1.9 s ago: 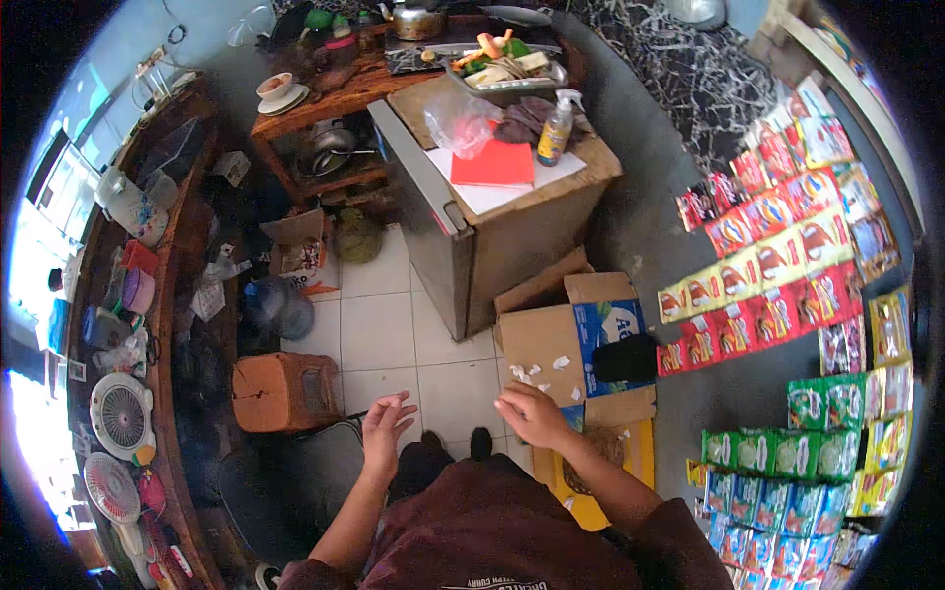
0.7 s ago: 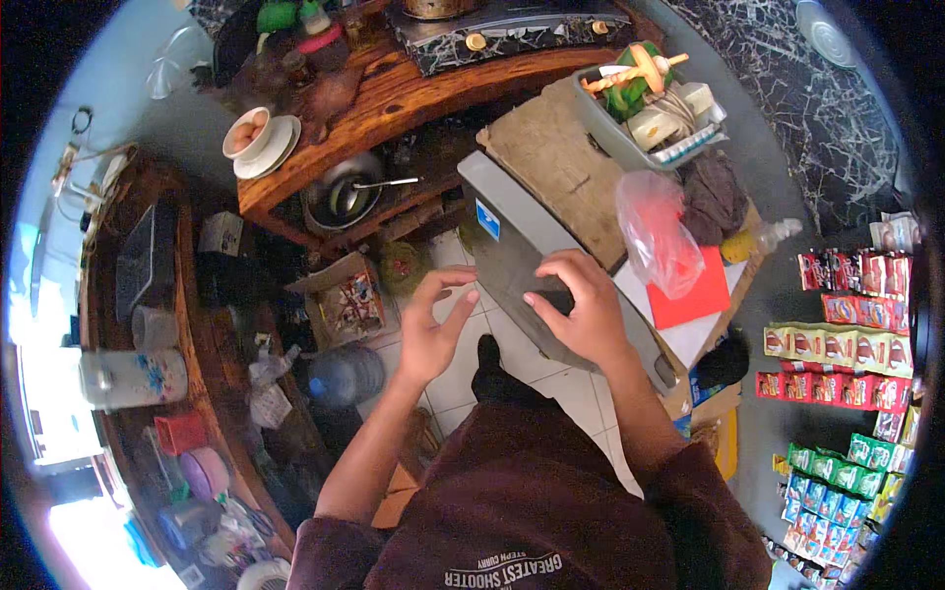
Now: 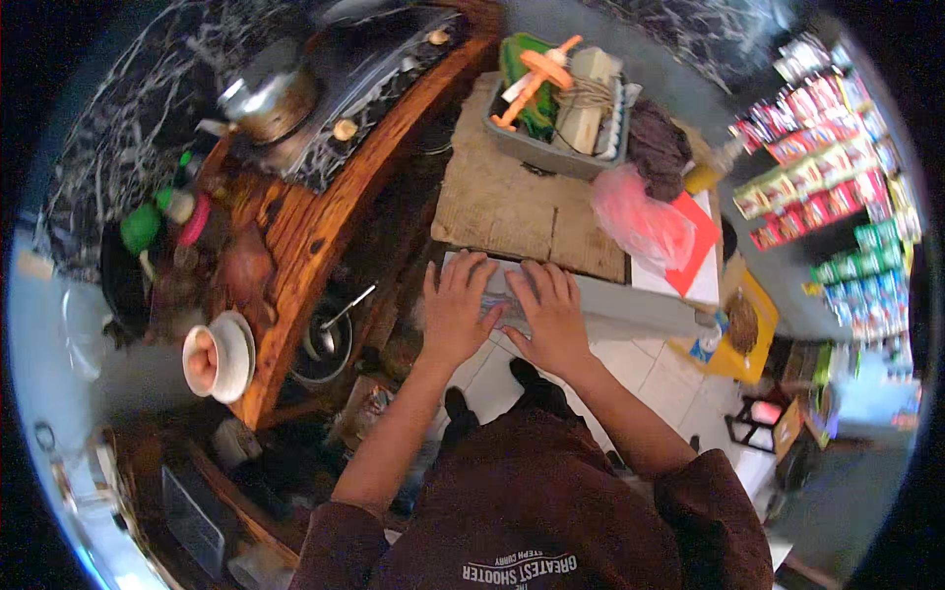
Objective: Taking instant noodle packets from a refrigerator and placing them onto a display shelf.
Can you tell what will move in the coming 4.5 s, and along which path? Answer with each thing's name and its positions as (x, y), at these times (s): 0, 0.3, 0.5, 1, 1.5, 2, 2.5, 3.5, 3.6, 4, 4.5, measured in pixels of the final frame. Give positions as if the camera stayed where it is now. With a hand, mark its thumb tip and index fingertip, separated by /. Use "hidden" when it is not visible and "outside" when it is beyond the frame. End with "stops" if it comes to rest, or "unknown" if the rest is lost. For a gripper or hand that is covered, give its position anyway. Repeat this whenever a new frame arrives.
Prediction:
gray refrigerator door: (569, 307) (578, 300) (584, 303) (588, 305) (587, 343) (604, 396) (647, 414) (657, 410) stops
left hand: (498, 306)/(495, 266) (496, 301)/(498, 258) (495, 294)/(494, 251) (491, 293)/(487, 252) (501, 395)/(485, 360) (574, 518)/(554, 483) (554, 478)/(539, 458) (539, 260)/(529, 245) (540, 248)/(532, 231) (558, 212)/(557, 192) (558, 194)/(552, 178)
right hand: (509, 331)/(514, 273) (502, 328)/(516, 268) (500, 331)/(515, 271) (498, 332)/(514, 273) (506, 429)/(517, 384) (590, 522)/(600, 483) (645, 514)/(676, 486) (557, 403)/(562, 399) (557, 400)/(564, 394) (569, 379)/(574, 368) (561, 377)/(564, 366)

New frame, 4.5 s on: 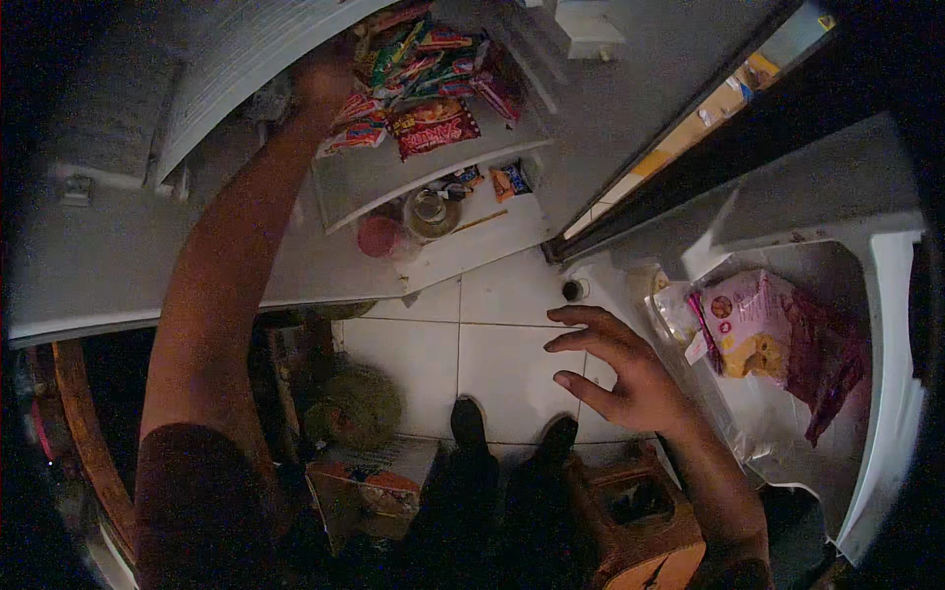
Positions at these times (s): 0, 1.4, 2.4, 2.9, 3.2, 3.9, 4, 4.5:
yellow Indomie noodle packet: hidden (538, 317) (565, 406) (606, 502) outside hidden hidden hidden
yellow Indomie noodle packet: hidden hidden (436, 308) (431, 518) hidden hidden hidden hidden
left hand: (351, 44)/(332, 34) (330, 83)/(315, 64) (395, 328)/(410, 298) (415, 544)/(418, 546) unknown
right hand: (560, 381)/(552, 351) (544, 318)/(549, 281) (582, 392)/(578, 364) (655, 489)/(633, 443) outside unknown

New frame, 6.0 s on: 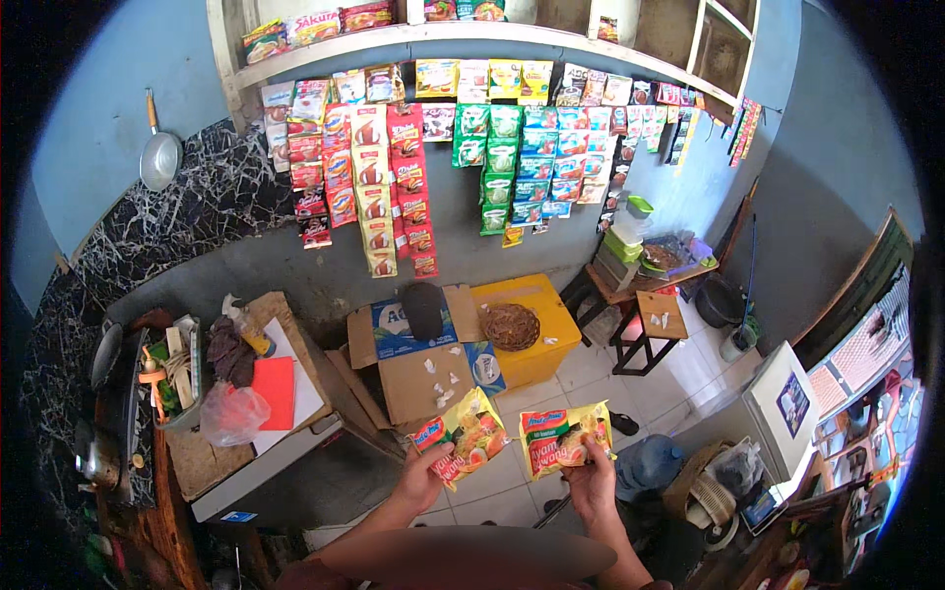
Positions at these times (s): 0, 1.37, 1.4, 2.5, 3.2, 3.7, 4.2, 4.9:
yellow Indomie noodle packet: (565, 438) (684, 296) (687, 291) (731, 135) (751, 87) (731, 72) (726, 73) (700, 64)
yellow Indomie noodle packet: (459, 437) (628, 281) (632, 275) (693, 126) (713, 56) (682, 66) (673, 65) (683, 65)
left hand: (448, 447)/(446, 427) (632, 274)/(627, 264) (638, 268)/(632, 258) (701, 131)/(694, 112) (712, 59)/(708, 45) (686, 64)/(684, 49) (677, 56)/(674, 46) (695, 64)/(689, 52)
right hand: (589, 440)/(582, 427) (701, 295)/(695, 293) (706, 288)/(699, 286) (743, 140)/(740, 135) (755, 92)/(756, 89) (732, 76)/(737, 73) (727, 77)/(732, 74) (705, 65)/(710, 61)

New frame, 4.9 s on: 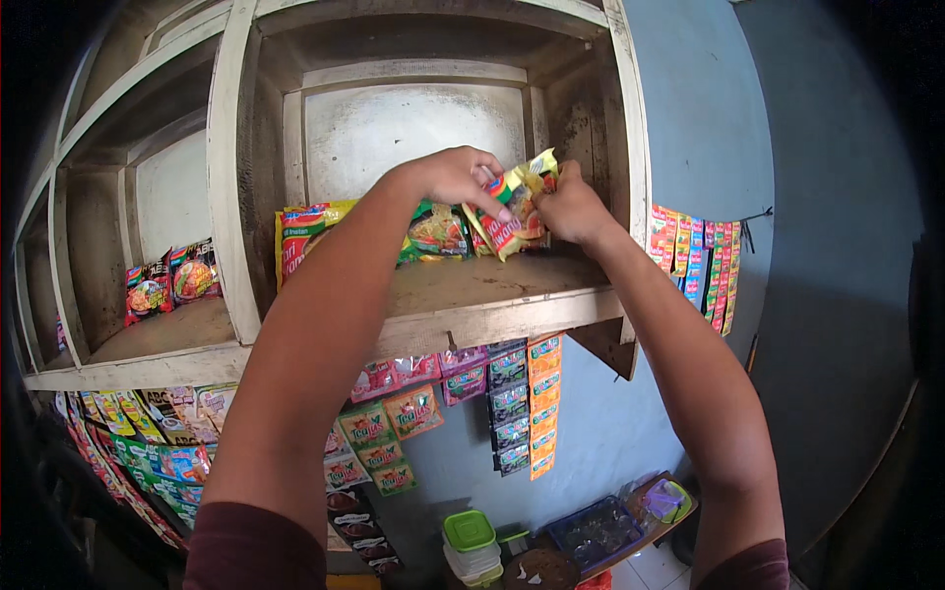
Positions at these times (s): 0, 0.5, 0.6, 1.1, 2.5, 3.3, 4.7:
yellow Indomie noodle packet: (515, 204) (507, 223) (507, 224) (501, 226) (506, 232) hidden hidden
left hand: (502, 213)/(498, 182) (493, 223)/(490, 189) (465, 225)/(459, 187) (399, 234)/(414, 198) outside unknown
right hand: (536, 199)/(559, 177) (526, 241)/(507, 186) (526, 245)/(504, 195) (523, 229)/(502, 203) (479, 577)/(470, 567) outside unknown

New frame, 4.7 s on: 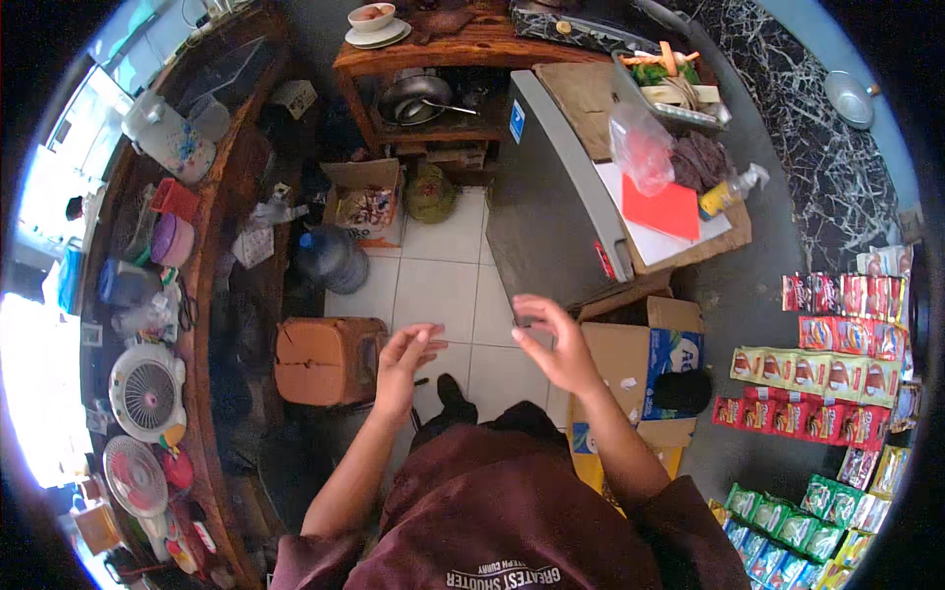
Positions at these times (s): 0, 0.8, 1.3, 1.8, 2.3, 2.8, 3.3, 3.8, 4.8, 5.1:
gray refrigerator door: (543, 199) (543, 199) (543, 199) (557, 220) (559, 215) (552, 214) (513, 251) (499, 308) (509, 376) (510, 389)
left hand: (424, 332)/(434, 329) (495, 109)/(496, 99) (518, 119)/(536, 98) (524, 129)/(543, 101) (532, 125)/(545, 95) (525, 132)/(540, 104) (424, 194)/(452, 174) (375, 223)/(390, 221) (409, 248)/(416, 247) (479, 241)/(484, 243)
right hand: (517, 336)/(520, 308) (532, 130)/(551, 112) (521, 138)/(551, 118) (516, 144)/(556, 118) (513, 149)/(553, 116) (510, 155)/(548, 123) (439, 173)/(471, 166) (396, 253)/(437, 267) (447, 358)/(458, 383) (457, 265)/(475, 273)

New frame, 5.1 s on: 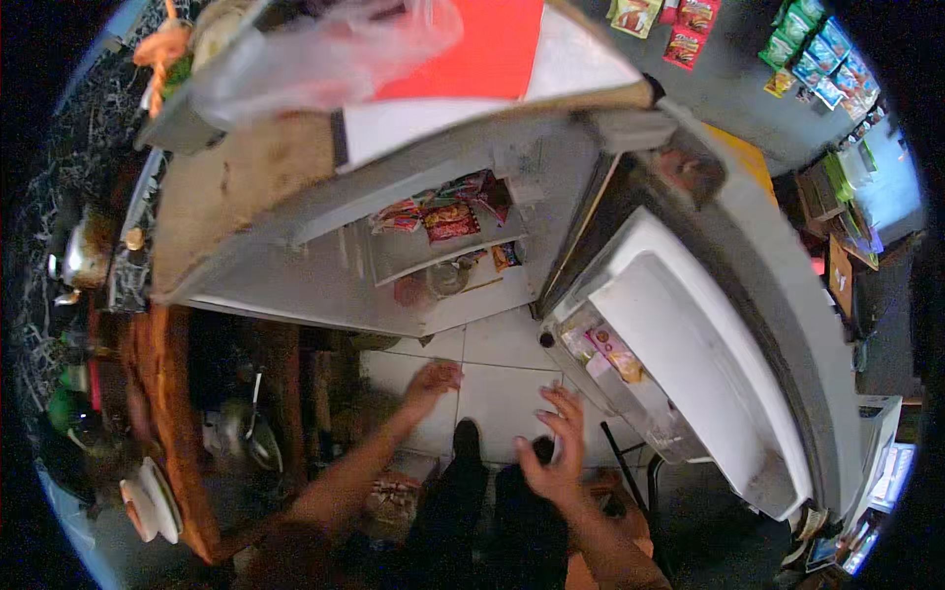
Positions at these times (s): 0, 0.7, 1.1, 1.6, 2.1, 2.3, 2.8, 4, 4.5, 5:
green Soto Mie noodle packet: hidden (423, 170) (420, 165) (487, 266) (490, 306) (482, 317) (509, 356) (610, 583) outside outside
yellow Indomie noodle packet: hidden hidden hidden hidden hidden hidden (418, 188) (466, 555) outside (295, 551)
left hand: (453, 379)/(453, 370) (438, 197)/(399, 179) (416, 186)/(409, 173) (468, 286)/(461, 270) (422, 198)/(401, 188) (416, 176)/(398, 169) (416, 203)/(399, 200) outside/(301, 470) outside/(343, 503) outside/(237, 489)
right hand: (520, 438)/(536, 412) (506, 380)/(508, 355) (509, 395)/(502, 372) (510, 281)/(494, 280) (497, 316)/(499, 304) (492, 328)/(496, 313) (520, 367)/(522, 351) (641, 568)/(598, 502) outside/(587, 583) (709, 587)/(650, 512)

